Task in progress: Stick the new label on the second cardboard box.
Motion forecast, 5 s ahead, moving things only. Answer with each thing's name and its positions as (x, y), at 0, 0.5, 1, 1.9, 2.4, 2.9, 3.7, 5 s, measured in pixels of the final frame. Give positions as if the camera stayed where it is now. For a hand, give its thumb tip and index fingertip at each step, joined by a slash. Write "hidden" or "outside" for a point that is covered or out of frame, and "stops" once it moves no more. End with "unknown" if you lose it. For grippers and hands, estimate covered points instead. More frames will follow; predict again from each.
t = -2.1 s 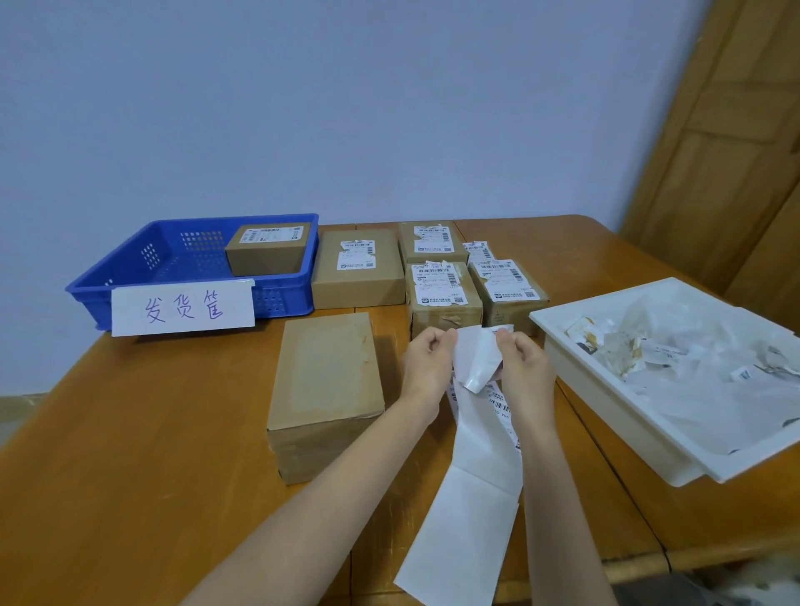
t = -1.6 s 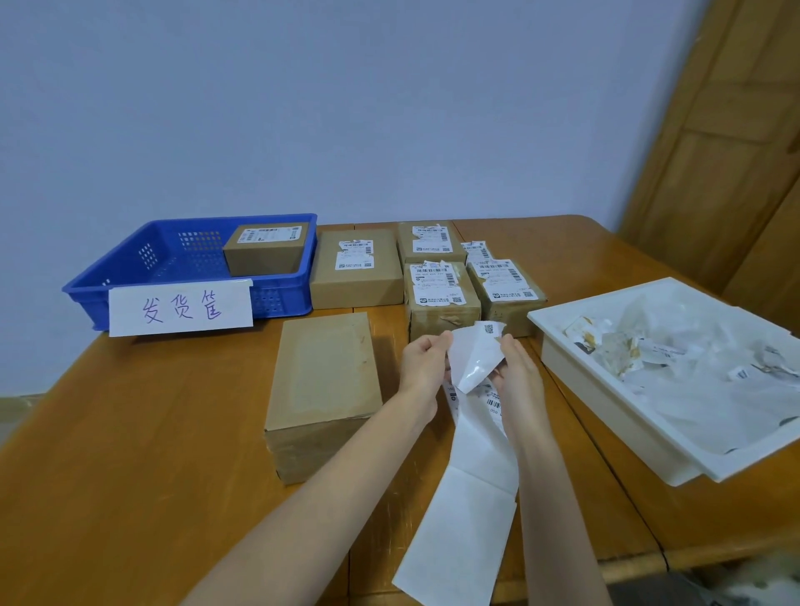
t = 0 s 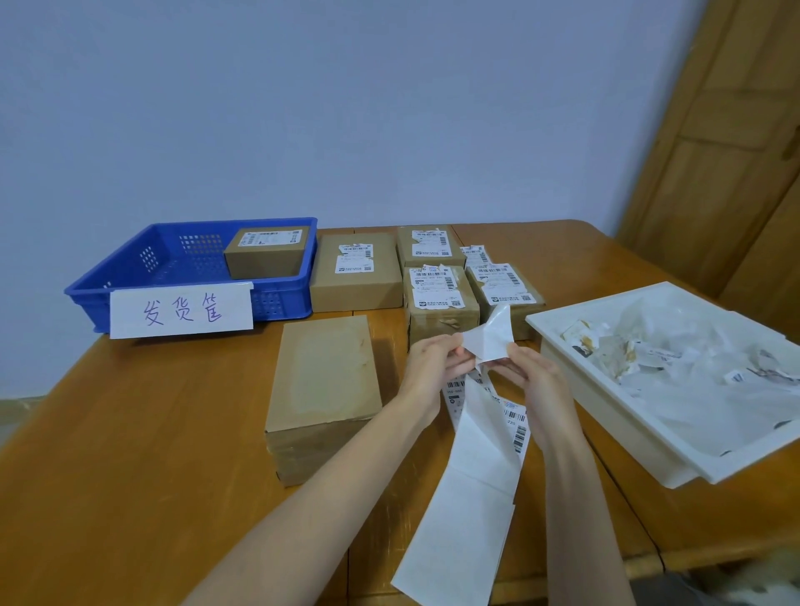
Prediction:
white printed shipping label: (488, 337) (487, 348) (483, 344) (471, 353) (470, 352) (463, 342) (479, 343) (482, 360)
white label backing paper: (488, 339) (485, 348) (482, 346) (468, 353) (470, 352) (463, 342) (479, 343) (483, 361)
left hand: (461, 336)/(465, 355) (465, 344)/(472, 367) (482, 309)/(464, 347) (433, 332)/(444, 343) (430, 328)/(445, 344) (419, 312)/(439, 329) (456, 339)/(455, 352) (464, 319)/(461, 347)

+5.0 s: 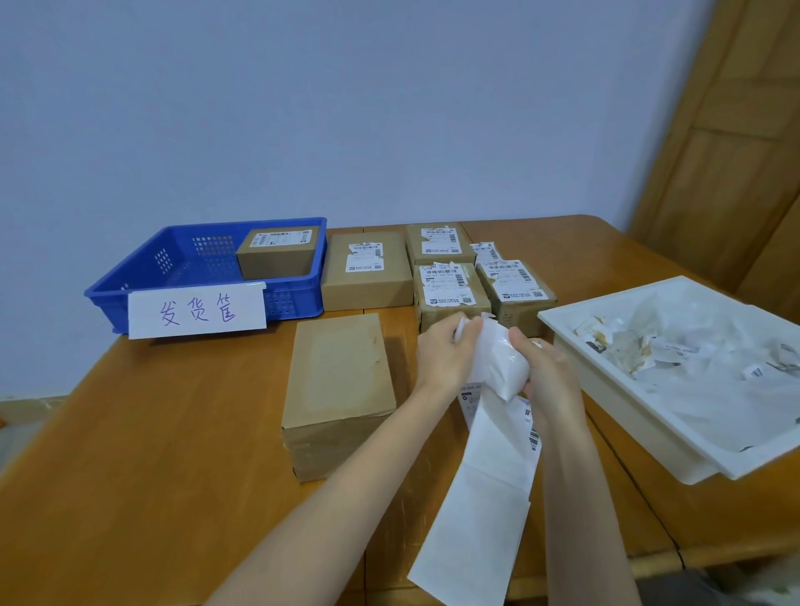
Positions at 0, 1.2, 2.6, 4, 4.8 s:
white printed shipping label: (495, 356) (479, 328) (486, 340) (470, 344) (470, 359)
white label backing paper: (496, 357) (478, 328) (483, 340) (467, 344) (469, 359)
left hand: (476, 315)/(474, 344) (447, 310)/(456, 320) (482, 358)/(473, 339) (437, 328)/(447, 331) (447, 316)/(452, 335)
right hand: (507, 330)/(507, 352) (465, 341)/(469, 328) (527, 344)/(509, 337) (513, 328)/(492, 330) (485, 339)/(483, 357)

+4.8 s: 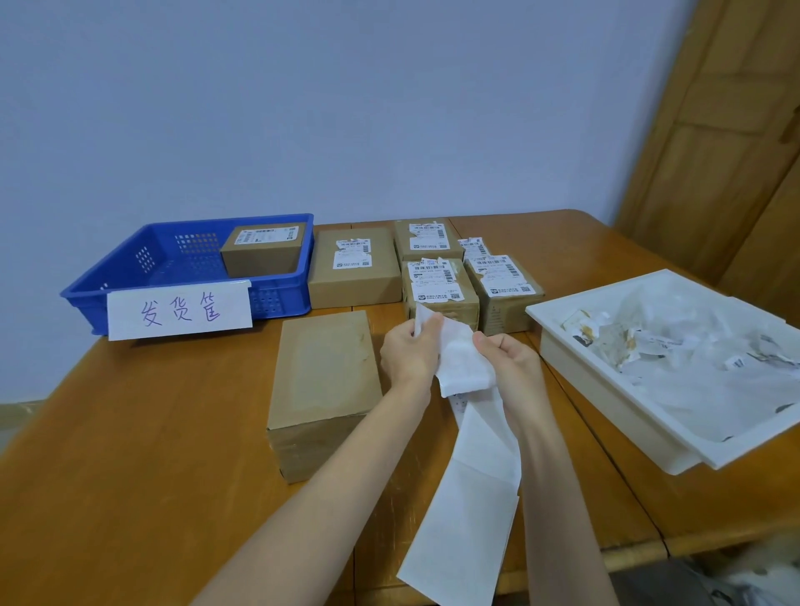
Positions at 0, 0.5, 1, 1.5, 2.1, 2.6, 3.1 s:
white printed shipping label: (459, 355) (464, 340) (461, 324) (484, 327) (487, 320) (503, 327) (485, 338)
white label backing paper: (458, 355) (462, 340) (458, 323) (478, 327) (482, 318) (496, 324) (476, 333)
left hand: (435, 312)/(440, 331) (431, 316)/(442, 329) (461, 328)/(436, 326) (470, 345)/(467, 332) (459, 337)/(459, 323) (499, 319)/(468, 315) (445, 312)/(458, 339)
right hand: (473, 335)/(471, 353) (524, 317)/(468, 326) (470, 333)/(467, 345) (500, 341)/(494, 358) (515, 328)/(494, 334) (495, 329)/(503, 330) (476, 333)/(481, 334)

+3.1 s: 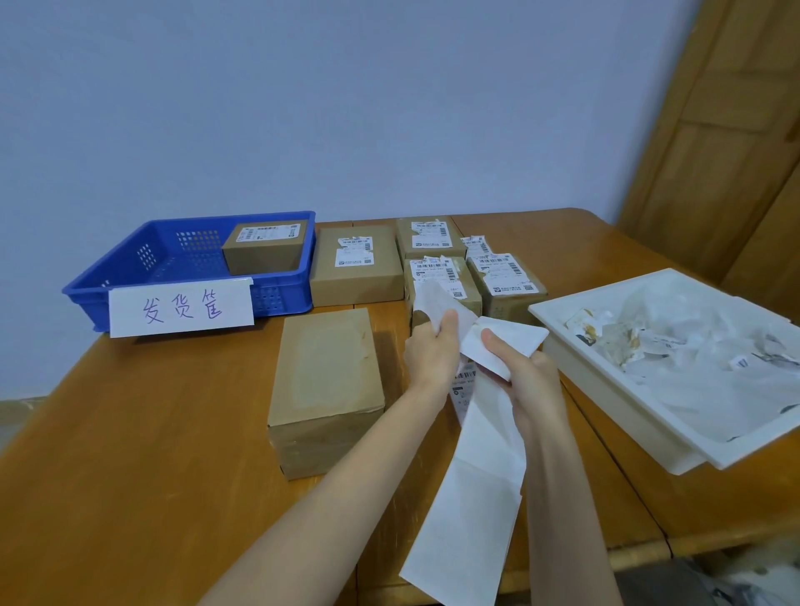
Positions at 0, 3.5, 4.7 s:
white label backing paper: (479, 331) (456, 328) (460, 340)
left hand: (448, 310)/(461, 338) (471, 327)/(476, 334) (467, 347)/(486, 399)
right hand: (479, 332)/(484, 332) (497, 344)/(496, 346) (486, 342)/(484, 347)

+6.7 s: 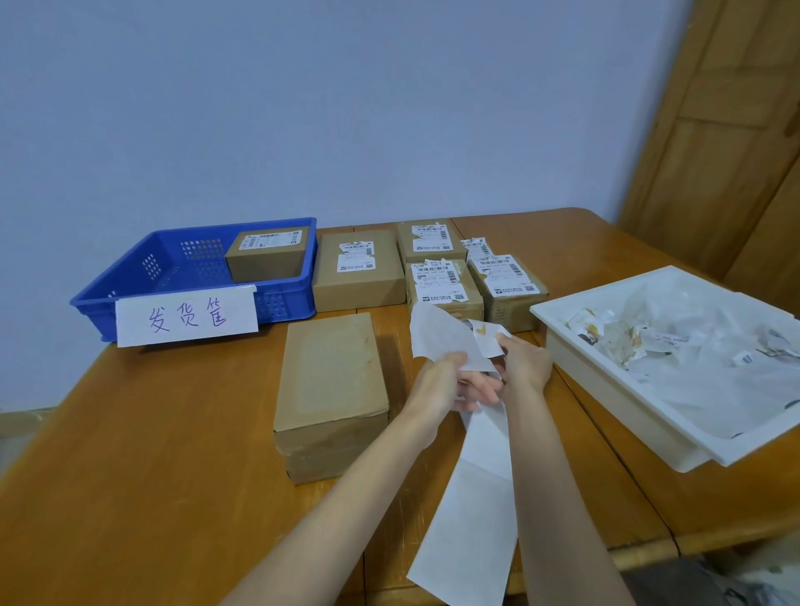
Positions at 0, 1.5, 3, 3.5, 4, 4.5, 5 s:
white printed shipping label: (488, 337) (513, 318) (403, 302) (339, 328) (329, 351) (325, 357) (324, 356)
white label backing paper: (445, 337) (391, 382) stops
left hand: (460, 353)/(490, 391) (492, 321)/(508, 335) (378, 304)/(374, 304) (317, 328)/(311, 334) (308, 355)/(300, 361) (308, 352)/(299, 357) (308, 354)/(327, 333)
right hand: (496, 336)/(493, 341) (528, 308)/(533, 314) (408, 322)/(424, 305) (354, 342)/(375, 325) (351, 353)/(350, 350) (348, 355)/(344, 354) (345, 343)/(321, 345)

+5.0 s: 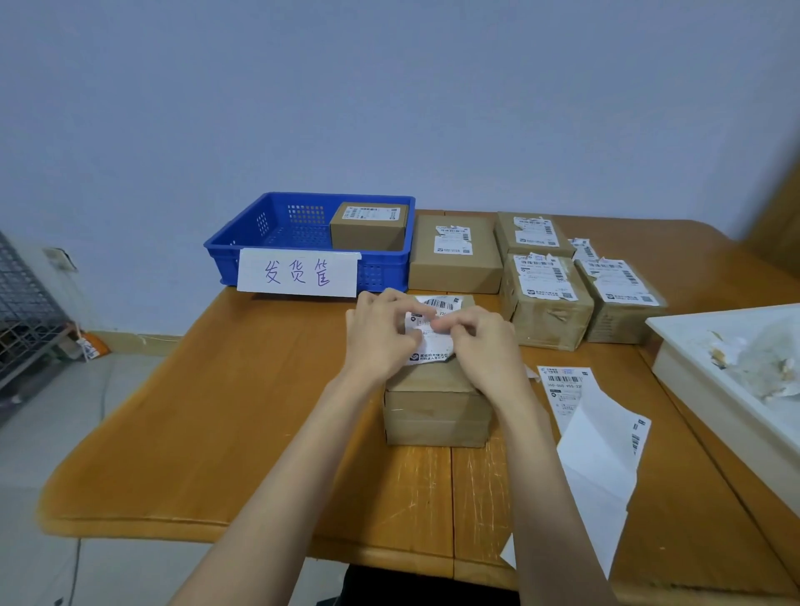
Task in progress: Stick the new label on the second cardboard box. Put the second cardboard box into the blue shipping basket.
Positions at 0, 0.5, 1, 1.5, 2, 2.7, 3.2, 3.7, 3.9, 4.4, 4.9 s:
taped brown cardboard box: (436, 372) (436, 372) (436, 372) (436, 372) (436, 372) (436, 372) (436, 372) (436, 372) (436, 372) (431, 371) (359, 298)
white printed shipping label: (431, 330) (430, 333) (431, 333) (434, 334) (433, 335) (431, 335) (430, 334) (435, 334) (434, 331) (430, 331) (362, 263)
left hand: (415, 326)/(436, 309) (425, 323)/(432, 313) (418, 324)/(425, 302) (423, 332)/(426, 299) (434, 313)/(430, 298) (422, 321)/(438, 299) (422, 316)/(412, 288) (439, 351)/(413, 299) (444, 351)/(381, 302) (422, 340)/(390, 343) (348, 276)/(323, 278)
right hand: (456, 321)/(431, 319) (451, 306)/(438, 319) (439, 318)/(439, 302) (441, 362)/(425, 325) (438, 361)/(427, 325) (443, 308)/(441, 285) (445, 310)/(447, 292) (437, 365)/(439, 307) (455, 343)/(468, 298) (439, 336)/(467, 356) (385, 290)/(403, 280)

